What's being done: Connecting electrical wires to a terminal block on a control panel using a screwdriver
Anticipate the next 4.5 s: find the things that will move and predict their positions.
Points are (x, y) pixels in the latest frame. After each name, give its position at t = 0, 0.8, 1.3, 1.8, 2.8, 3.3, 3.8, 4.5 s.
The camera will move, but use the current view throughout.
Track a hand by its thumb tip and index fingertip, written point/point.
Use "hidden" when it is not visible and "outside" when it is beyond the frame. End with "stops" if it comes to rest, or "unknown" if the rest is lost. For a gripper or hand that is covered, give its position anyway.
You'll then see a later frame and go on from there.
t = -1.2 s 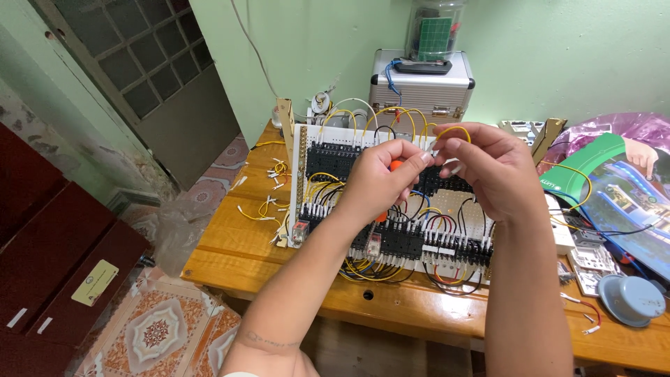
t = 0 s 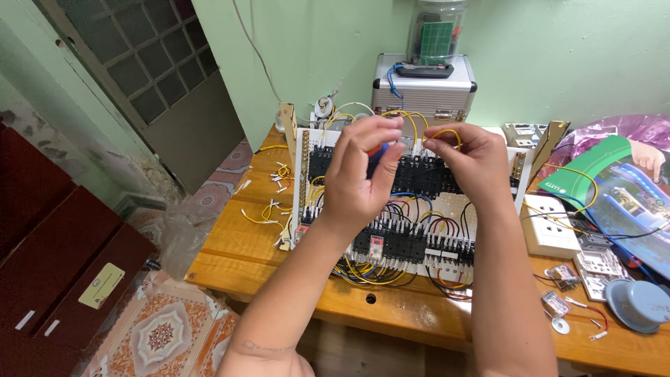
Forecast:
orange and blue screwdriver: (380, 156) (397, 162) (407, 166) (410, 167) (401, 171) (405, 169) (407, 168) (401, 170)
short yellow wire with white ends: (448, 131) (434, 139) (434, 136) (431, 133) (419, 137) hidden hidden hidden
left hand: (399, 145)/(398, 132) (422, 169)/(428, 155) (430, 180)/(424, 168) (407, 181)/(420, 137) (402, 172)/(410, 143) (405, 172)/(410, 147) (412, 171)/(416, 143) (405, 187)/(426, 165)
right hand: (426, 143)/(429, 132) (417, 145)/(416, 136) (413, 146)/(411, 135) (417, 145)/(417, 127) (415, 146)/(411, 131) (412, 146)/(406, 136) (423, 161)/(406, 149) (413, 157)/(406, 148)

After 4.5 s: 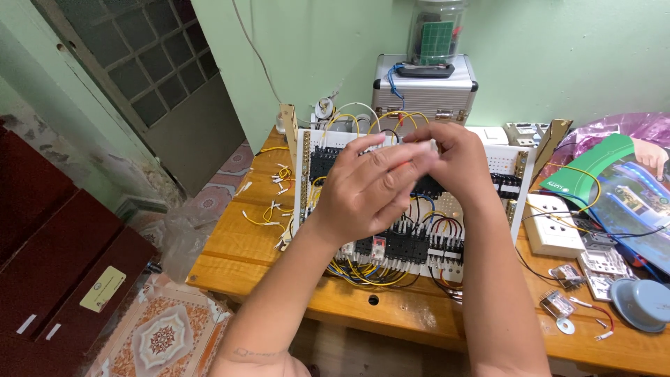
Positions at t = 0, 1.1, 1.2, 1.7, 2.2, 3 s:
left hand: (409, 183)/(430, 160) (404, 179)/(420, 149) (400, 183)/(427, 150) (427, 194)/(437, 173) (413, 184)/(432, 169) (411, 182)/(434, 164)
right hand: (416, 154)/(408, 145) (420, 149)/(407, 137) (423, 153)/(411, 145) (409, 148)/(408, 134) (412, 139)/(405, 133) (410, 138)/(405, 132)

